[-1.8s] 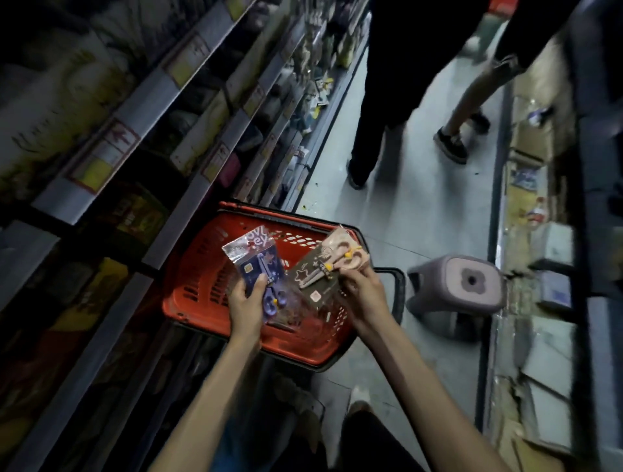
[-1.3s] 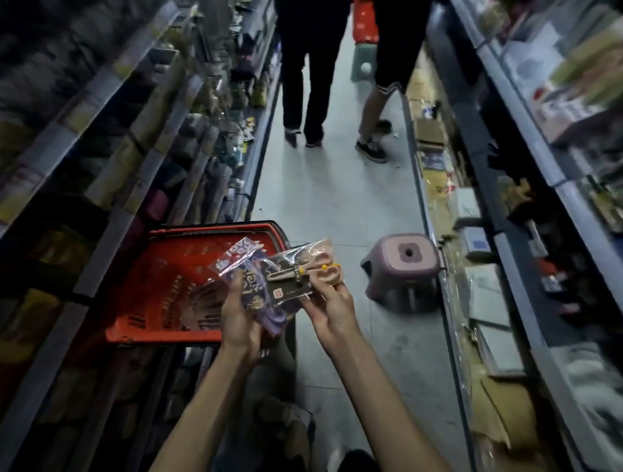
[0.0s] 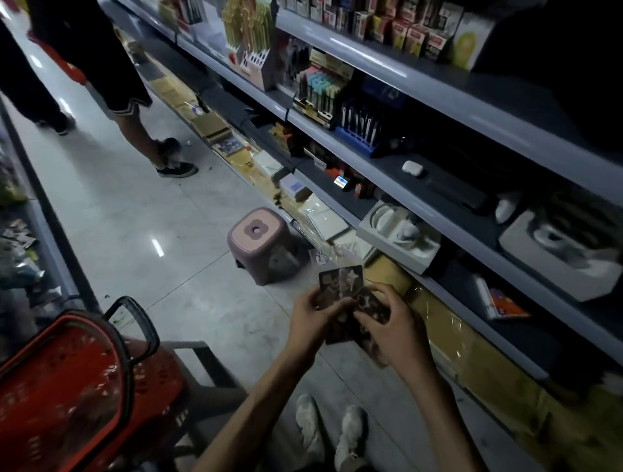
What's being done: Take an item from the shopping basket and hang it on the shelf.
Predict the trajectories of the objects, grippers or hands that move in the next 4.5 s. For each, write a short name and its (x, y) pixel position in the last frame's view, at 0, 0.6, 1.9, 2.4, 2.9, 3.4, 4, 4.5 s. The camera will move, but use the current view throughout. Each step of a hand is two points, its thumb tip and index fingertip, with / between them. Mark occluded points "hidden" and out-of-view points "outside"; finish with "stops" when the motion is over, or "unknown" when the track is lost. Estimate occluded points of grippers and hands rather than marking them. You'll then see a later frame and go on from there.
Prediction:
purple scissors pack: (334, 300) (487, 365) outside outside outside outside outside outside
pink scissors pack: (368, 316) (553, 409) hidden hidden hidden hidden hidden outside
left hand: (350, 300)/(344, 293) (488, 365)/(487, 351) outside outside outside outside unknown
right hand: (355, 314)/(366, 290) (548, 389)/(567, 374) unknown

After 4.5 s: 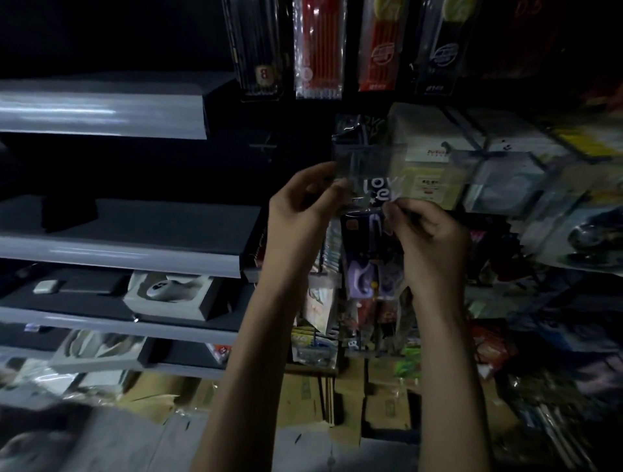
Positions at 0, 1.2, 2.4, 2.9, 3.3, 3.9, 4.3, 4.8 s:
purple scissors pack: (370, 245) (345, 219) (336, 156) (339, 167) (350, 150) (348, 141) (353, 135) (354, 134)
pink scissors pack: (403, 311) hidden hidden hidden (389, 288) (388, 281) (385, 276) (381, 269)
clear plastic price tag holder: (362, 161) (369, 129) (362, 162) stops
left hand: (344, 183)/(339, 170) (340, 177)/(349, 142) (326, 234)/(329, 226) (325, 244)/(330, 224) (333, 227)/(339, 215) (331, 228)/(327, 206) (335, 229)/(329, 210) (351, 243)/(359, 227)
right hand: (391, 206)/(392, 202) (380, 170)/(380, 174) (368, 225)/(377, 229) (365, 231)/(371, 248) (365, 204)/(379, 220) (361, 208)/(366, 210) (367, 203)/(373, 207) (381, 196)/(368, 209)

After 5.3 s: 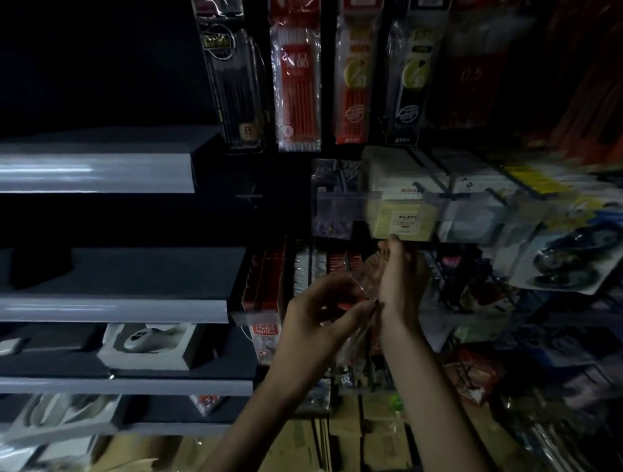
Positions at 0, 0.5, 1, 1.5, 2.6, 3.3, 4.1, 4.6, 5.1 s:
pink scissors pack: (365, 307) (361, 297) (379, 295) (368, 295) (341, 254) (341, 251) (344, 242) (339, 226) (338, 225)
clear plastic price tag holder: (343, 206) (343, 206) (343, 206) (351, 199) (349, 180) (347, 208) stops
left hand: (370, 307)/(364, 288) (338, 276)/(347, 276) (333, 238)/(330, 229) (332, 215)/(336, 202) (328, 224)/(330, 183) (311, 259)/(313, 245) (319, 270)/(317, 249) (327, 253)/(318, 226) (325, 256)/(320, 244)
right hand: (395, 236)/(381, 241) (408, 230)/(383, 236) (388, 256)/(384, 255) (373, 251)/(375, 249) (352, 207)/(352, 212) (355, 210)/(356, 219) (349, 273)/(374, 235) (345, 253)/(370, 222) (344, 251)/(366, 227)

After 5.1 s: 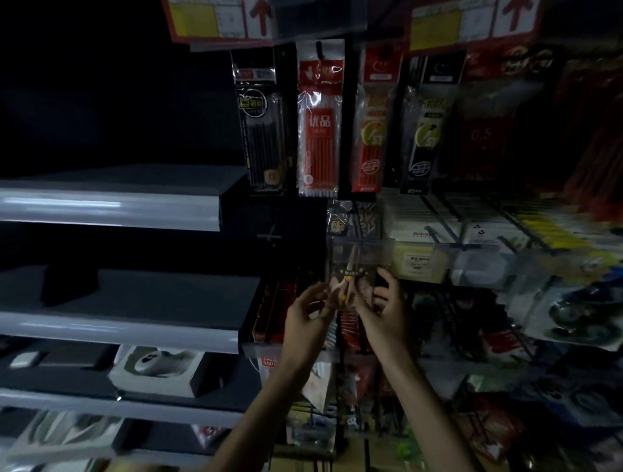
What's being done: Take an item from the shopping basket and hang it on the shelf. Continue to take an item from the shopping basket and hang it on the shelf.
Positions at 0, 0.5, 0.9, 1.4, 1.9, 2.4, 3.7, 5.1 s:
pink scissors pack: (350, 265) (350, 258) (350, 257) (347, 252) (347, 252) hidden hidden hidden
left hand: (336, 294)/(332, 281) (336, 291)/(330, 271) (334, 305)/(329, 286) (335, 302)/(323, 283) (289, 363)/(283, 339) outside unknown
right hand: (355, 289)/(378, 267) (354, 287)/(375, 262) (352, 301)/(364, 280) (355, 296)/(370, 275) (313, 338)/(325, 309) outside/(103, 459) unknown

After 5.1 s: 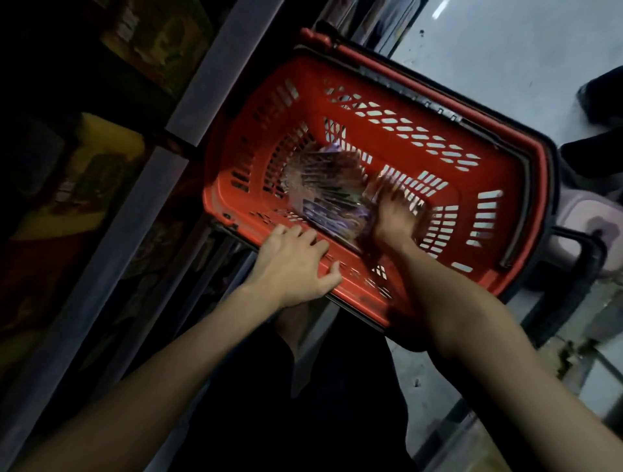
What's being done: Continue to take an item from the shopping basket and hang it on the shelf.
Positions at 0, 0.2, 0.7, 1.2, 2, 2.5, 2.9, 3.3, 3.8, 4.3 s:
purple scissors pack: hidden (385, 209) (395, 190) (327, 178) (320, 184) (303, 182) (344, 167) hidden hidden hidden
pink scissors pack: hidden hidden hidden hidden (385, 205) (396, 211) outside hidden hidden hidden
left hand: (336, 263)/(315, 253) (337, 261)/(316, 252) (338, 202)/(323, 186) (325, 184)/(320, 184) (321, 198)/(315, 201) (307, 187)/(309, 185) (327, 138)/(338, 122) unknown
right hand: (385, 217)/(390, 189) (389, 210)/(386, 198) (409, 194)/(418, 182) (358, 209)/(353, 209) (388, 214)/(389, 192) (412, 213)/(407, 197) (613, 93)/outside unknown

